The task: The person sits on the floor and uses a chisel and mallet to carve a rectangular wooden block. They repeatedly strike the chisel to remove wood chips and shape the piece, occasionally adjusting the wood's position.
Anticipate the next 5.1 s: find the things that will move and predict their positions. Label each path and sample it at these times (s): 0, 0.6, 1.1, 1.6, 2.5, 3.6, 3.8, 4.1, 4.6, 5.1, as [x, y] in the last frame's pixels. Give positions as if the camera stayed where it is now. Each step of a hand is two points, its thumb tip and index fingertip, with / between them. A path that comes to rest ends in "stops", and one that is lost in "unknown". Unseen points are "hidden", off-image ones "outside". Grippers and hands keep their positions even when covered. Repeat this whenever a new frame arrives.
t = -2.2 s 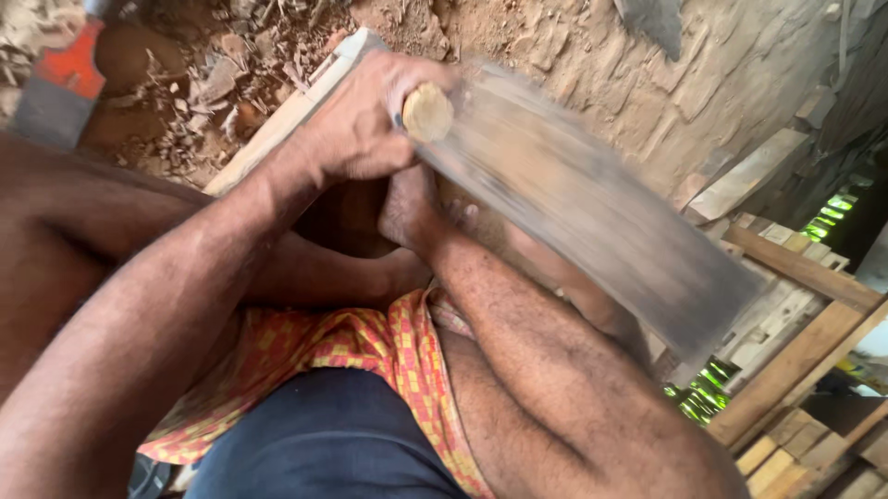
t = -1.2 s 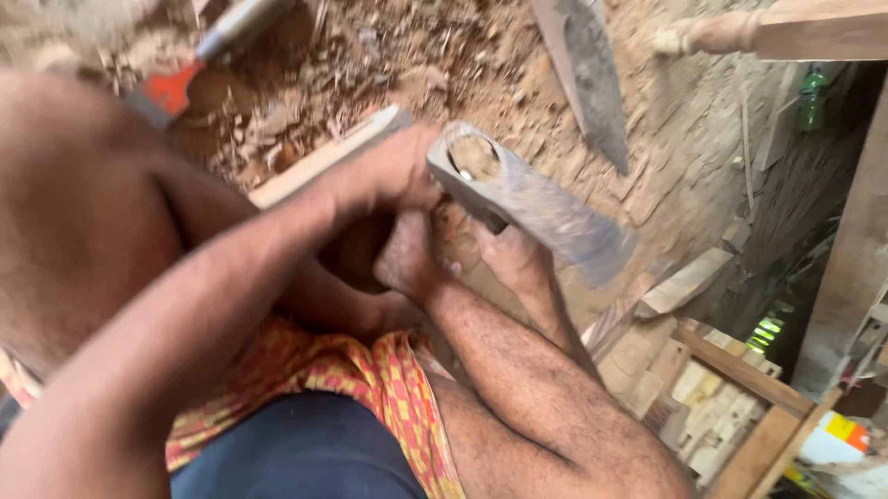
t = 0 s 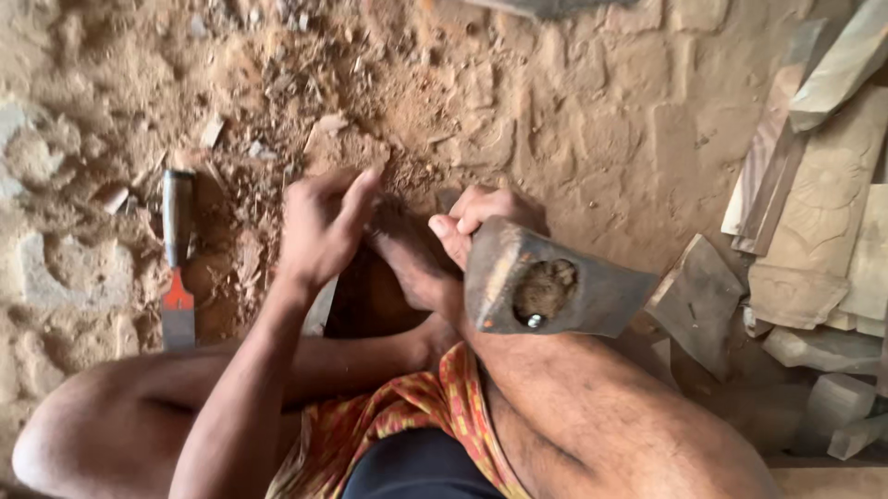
iron adze with dark handle, used as mallet: [524, 270] [568, 214] [607, 191] [628, 230] [526, 208] [573, 149] [605, 166] [628, 161] [578, 138] [556, 83]
narrow chisel with light wooden handle: hidden [209, 307] [215, 284] [221, 256] stops
wide chisel with red-painted blade: [178, 288] [178, 288] [165, 135] [333, 244] [383, 223] [357, 206] [164, 95] [117, 244] [119, 250] [154, 275]
left hand: [365, 169]/[365, 202] [216, 173]/[183, 147] [216, 162]/[168, 153] [363, 265]/[346, 248] [414, 231]/[406, 200] [410, 235]/[358, 149] [180, 99]/[207, 65] [196, 123]/[188, 119] [162, 149]/[140, 115] [196, 326]/[153, 317]
right hand: [500, 217]/[490, 173] [464, 188]/[471, 183] [523, 172]/[552, 167] [541, 201]/[575, 193] [496, 214]/[492, 192] [499, 139]/[526, 135] [530, 148]/[557, 144] [552, 143]/[580, 138] [506, 130]/[532, 124] [469, 109]/[480, 85]

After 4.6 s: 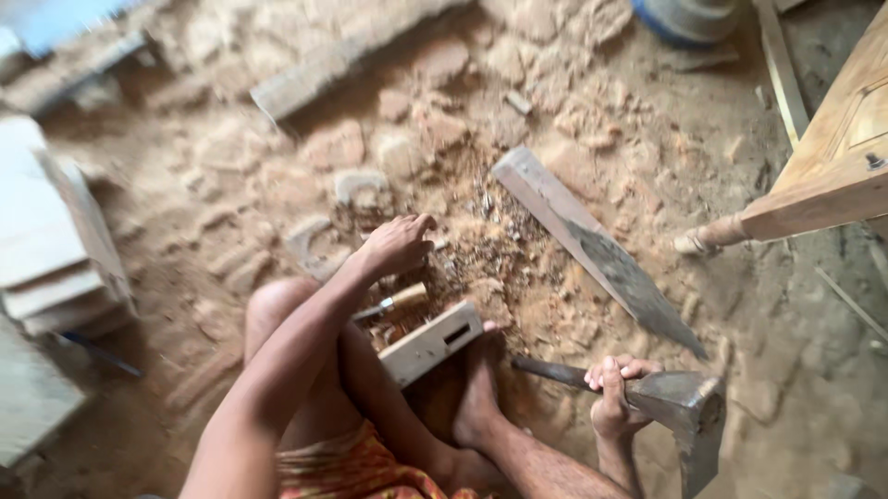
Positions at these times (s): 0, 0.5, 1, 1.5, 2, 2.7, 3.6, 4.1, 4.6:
iron adze with dark handle, used as mallet: [655, 396] [648, 339] [677, 382] [627, 394] [501, 365] [493, 384] outside outside outside
wide chisel with red-painted blade: [354, 263] [357, 286] stops
wooden block with rectangular mortise: [427, 347] [427, 347] [411, 353] [391, 348] [386, 351] [401, 343] [399, 347] [406, 375] [369, 363]
left hand: [428, 242]/[430, 225] [343, 329]/[325, 306] [444, 405]/[463, 355] [392, 347]/[394, 317] [386, 336]/[396, 311] [393, 349]/[404, 311] [392, 393]/[393, 324] [391, 409]/[412, 349] [389, 372]/[423, 342]
right hand: [609, 362]/[628, 368] [598, 333]/[613, 325] [621, 373]/[637, 359] [544, 349]/[560, 336] [512, 368]/[521, 354] [508, 373]/[514, 360] [537, 343]/[527, 337] [543, 341]/[524, 337] [541, 334]/[524, 333]

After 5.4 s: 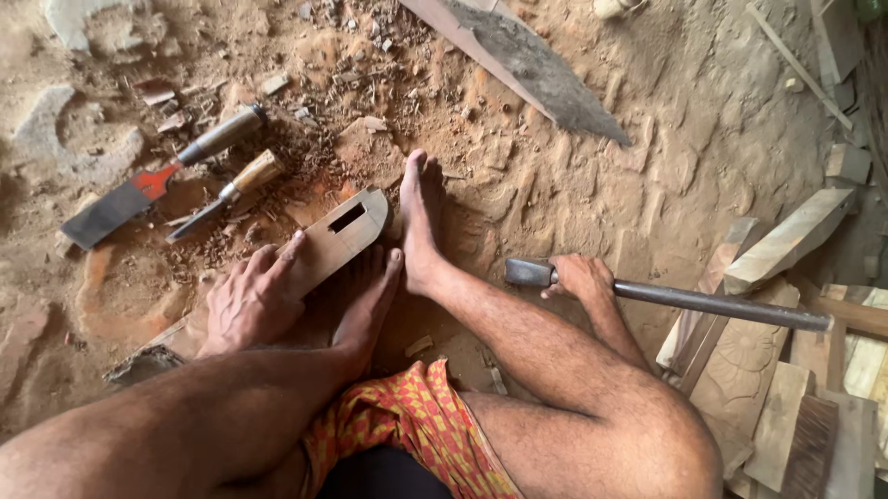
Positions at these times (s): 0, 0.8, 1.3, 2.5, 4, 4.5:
iron adze with dark handle, used as mallet: [622, 288] [622, 283] [662, 292] [662, 292] [606, 267] [598, 280]
wooden block with rectangular mortise: [284, 274] [302, 227] [311, 202] [311, 202] [321, 211] [294, 215]
left hand: [287, 301]/[292, 236] [326, 278]/[300, 213] [299, 341]/[293, 319] [135, 386]/[108, 365] [316, 235]/[305, 160] [306, 233]/[311, 163]
right hand: [419, 175]/[422, 161] [413, 167]/[416, 151] [504, 135]/[425, 114] [287, 344]/[289, 342] [524, 240]/[539, 246] [522, 245]/[545, 257]

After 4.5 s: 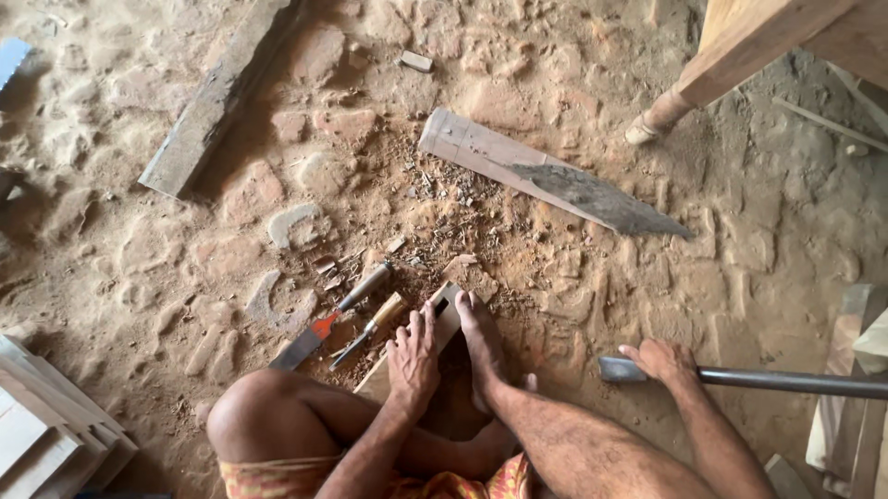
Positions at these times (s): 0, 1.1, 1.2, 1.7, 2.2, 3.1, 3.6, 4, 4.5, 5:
iron adze with dark handle, used as mallet: [705, 374] [702, 366] [703, 367] [704, 373] [646, 376] [650, 407] [650, 291] [658, 318] [700, 307] [697, 323]
wide chisel with red-painted blade: [326, 324] [326, 324] [326, 324] [326, 324] [326, 324] [326, 324] [326, 324] [317, 328] [321, 324] [388, 259]
wooden block with rectangular mortise: [413, 341] [398, 312] [405, 320] [418, 338] [421, 338] [421, 341] [415, 357] stops
left hand: [422, 354]/[424, 298] [418, 309]/[391, 276] [425, 323]/[398, 284] [440, 352]/[424, 313] [452, 357]/[425, 306] [447, 362]/[419, 307] [400, 313]/[386, 305] [367, 275]/[359, 287] [372, 280]/[358, 251] [412, 242]/[400, 203]
right hand: [614, 345]/[641, 354] [610, 332]/[637, 355] [609, 334]/[635, 358] [613, 338]/[642, 355] [617, 347]/[649, 369] [623, 369]/[625, 401] [644, 307]/[628, 303] [647, 353]/[643, 286] [708, 339]/[679, 283] [716, 354]/[682, 297]

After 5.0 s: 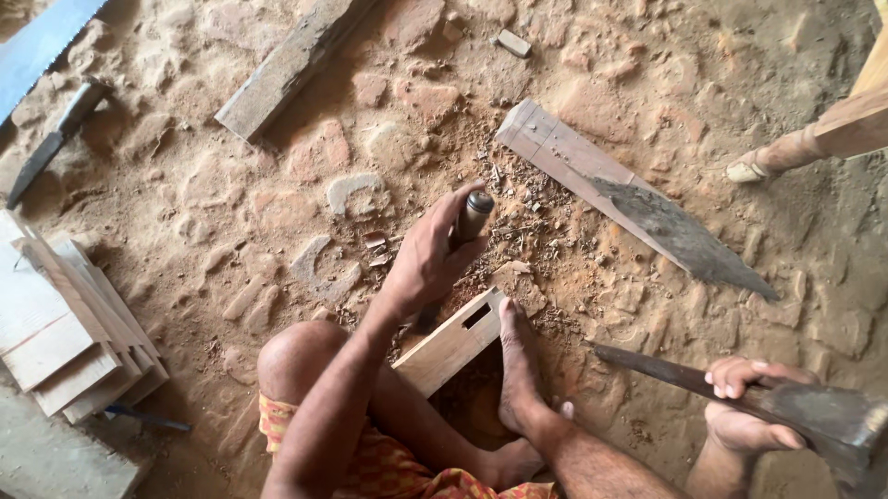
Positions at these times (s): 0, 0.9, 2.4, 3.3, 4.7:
iron adze with dark handle, used as mallet: [777, 405] [871, 437] [600, 292] [661, 339] [551, 306]
wide chisel with red-painted blade: [451, 256] [487, 278] [478, 299] [495, 277] hidden
left hand: [476, 240]/[472, 197] [546, 311]/[517, 311] [534, 301]/[518, 300] [537, 286]/[503, 298] [485, 309]/[478, 299]
right hand: [796, 449]/[766, 371] outside/[818, 397] [568, 334]/[580, 293] [602, 322]/[611, 302] [502, 355]/[504, 323]

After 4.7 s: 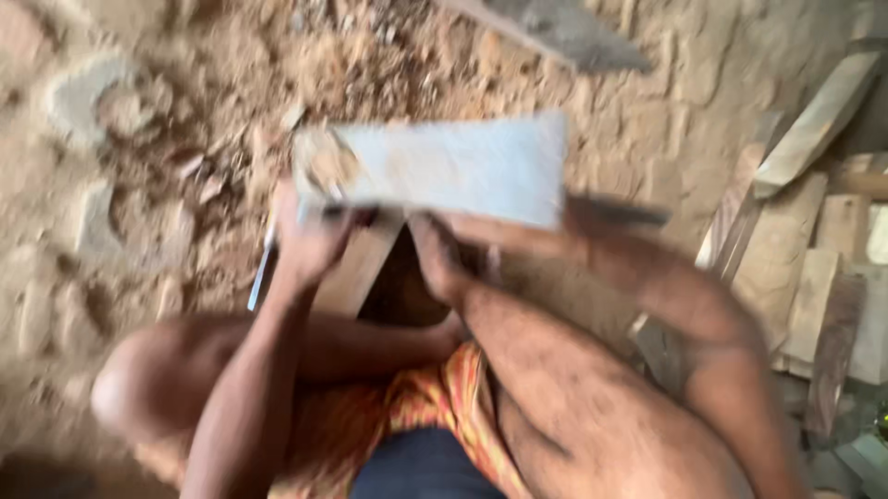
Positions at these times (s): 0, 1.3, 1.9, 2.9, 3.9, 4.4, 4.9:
iron adze with dark handle, used as mallet: [437, 173] [642, 263] [524, 245] [608, 292] [736, 180] [535, 145] [593, 171]
wide chisel with red-painted blade: hidden [413, 194] [347, 257] [360, 193] [397, 181] [413, 249] [427, 159]
left hand: [363, 196]/[349, 187] [452, 187]/[408, 205] [405, 227]/[398, 221] [416, 186]/[388, 195] [443, 177]/[406, 189] [441, 226]/[421, 221] [472, 147]/[443, 167]
right hand: [403, 250]/[391, 215] [583, 245]/[616, 229] [454, 212]/[469, 197] [401, 186]/[388, 189] [646, 199]/[616, 161] [468, 166]/[479, 169] [532, 147]/[556, 145]

